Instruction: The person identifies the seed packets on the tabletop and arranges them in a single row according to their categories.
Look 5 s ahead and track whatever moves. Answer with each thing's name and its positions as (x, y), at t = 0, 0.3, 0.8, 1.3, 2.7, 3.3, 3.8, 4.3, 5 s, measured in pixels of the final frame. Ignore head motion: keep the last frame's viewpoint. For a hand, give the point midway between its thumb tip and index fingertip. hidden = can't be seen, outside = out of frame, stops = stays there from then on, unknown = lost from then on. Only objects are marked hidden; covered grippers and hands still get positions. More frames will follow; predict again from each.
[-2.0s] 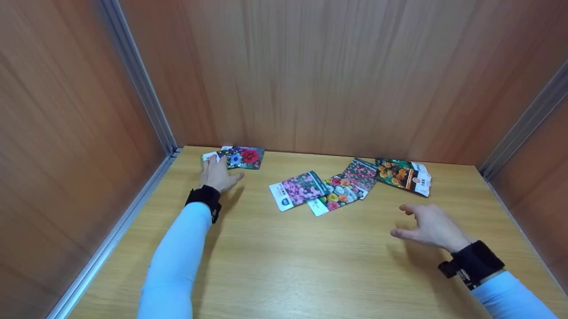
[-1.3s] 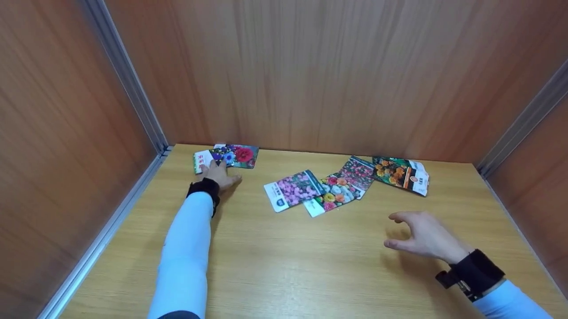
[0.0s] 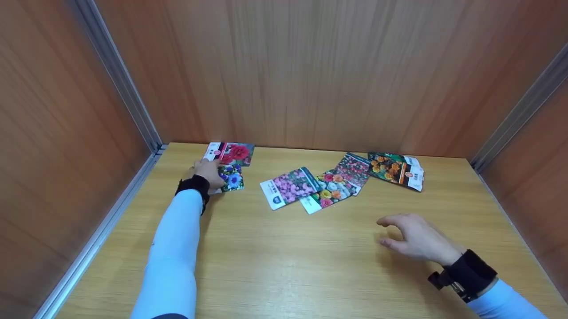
blue cornflower seed packet: (222, 180) (222, 184) (211, 178) (206, 199) (183, 238) (177, 239) (168, 244) stops
left hand: (217, 172) (214, 171) (198, 164) (193, 185) (166, 230) (161, 229) (182, 215) (230, 196) (270, 181)
right hand: (375, 232) (378, 233) (384, 239) (381, 239) (369, 249) (359, 246) (358, 231) (344, 207) (329, 183)

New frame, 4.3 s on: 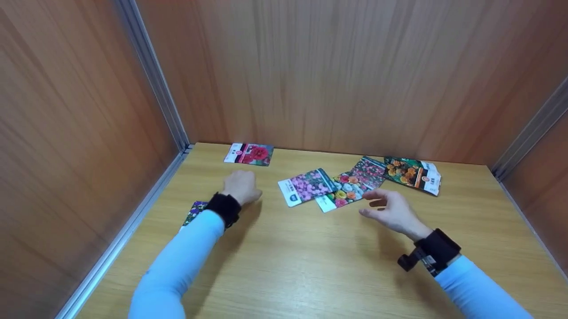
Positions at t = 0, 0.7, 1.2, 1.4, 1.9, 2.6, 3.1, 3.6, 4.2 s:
pink-purple primrose seed packet: (307, 187) (307, 187) (306, 187) (306, 187) (308, 184) (314, 186) (312, 187) (306, 201) (282, 209)
left hand: (250, 192) (287, 180) (293, 184) (294, 186) (296, 181) (293, 172) (285, 182) (284, 178) (272, 196)
right hand: (358, 205) (344, 183) (339, 181) (335, 181) (332, 181) (329, 182) (326, 180) (312, 199) (293, 207)

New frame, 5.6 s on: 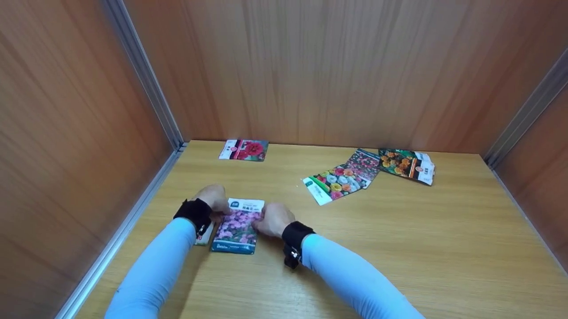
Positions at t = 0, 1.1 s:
left hand: (224, 211) (265, 184)
right hand: (252, 223) (303, 177)

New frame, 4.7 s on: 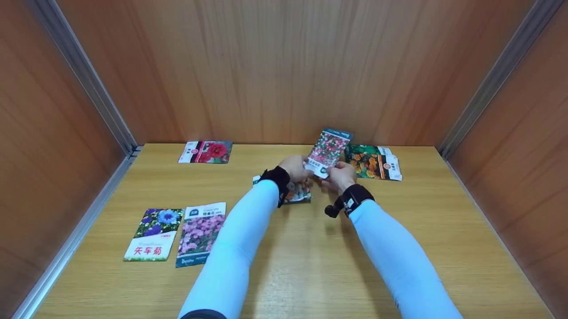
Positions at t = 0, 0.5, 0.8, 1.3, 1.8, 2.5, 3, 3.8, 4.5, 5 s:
seed packet with small red-pink flowers: (328, 153) (323, 155) (316, 173) (304, 177) (294, 173) (273, 220) (274, 219) (256, 232) (250, 235) (249, 232)
left hand: (307, 168) (297, 153) (297, 150) (292, 166) (277, 171) (254, 223) (254, 224) (236, 229) (229, 231) (232, 225)
right hand: (325, 168) (330, 159) (324, 160) (313, 161) (301, 166) (274, 212) (273, 206) (261, 221) (258, 227) (256, 223)

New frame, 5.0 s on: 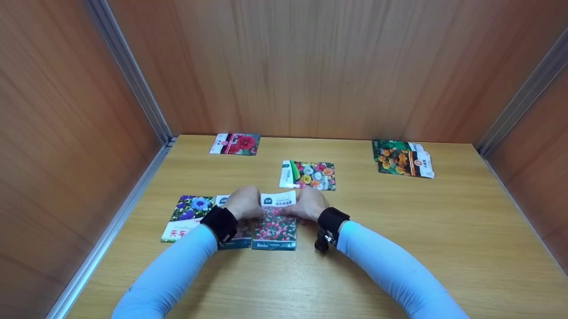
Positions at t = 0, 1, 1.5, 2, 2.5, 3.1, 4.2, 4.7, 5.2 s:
seed packet with small red-pink flowers: (275, 222) (274, 238) stops
multicolored flower seed packet: (307, 175) (307, 175) (313, 179) (319, 175) (318, 172) (320, 163) (323, 195) (328, 221) (324, 223)
left hand: (259, 214) (277, 196) (306, 178) (313, 172) (310, 170) (311, 153) (306, 188) (307, 209) (302, 210)
right hand: (282, 213) (299, 198) (326, 179) (325, 183) (326, 180) (327, 173) (330, 186) (335, 210) (333, 215)

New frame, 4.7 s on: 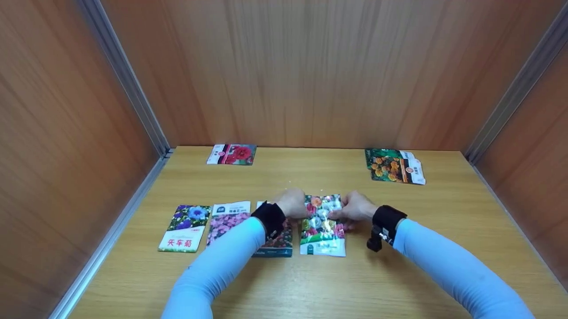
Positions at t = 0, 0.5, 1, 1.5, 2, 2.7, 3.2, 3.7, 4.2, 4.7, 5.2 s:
orange marigold seed packet: (397, 170) (397, 170) (397, 170) (397, 170) (397, 170) (390, 173) (392, 185) (395, 188) (368, 178) (359, 197) (367, 219)
left hand: (303, 216) (298, 217) (298, 217) (303, 198) (317, 190) (326, 196) (333, 201) (345, 205) (345, 188) (338, 192) (351, 216)
right hand: (330, 216) (329, 221) (326, 219) (345, 194) (400, 186) (391, 193) (398, 184) (399, 192) (376, 181) (364, 187) (372, 209)

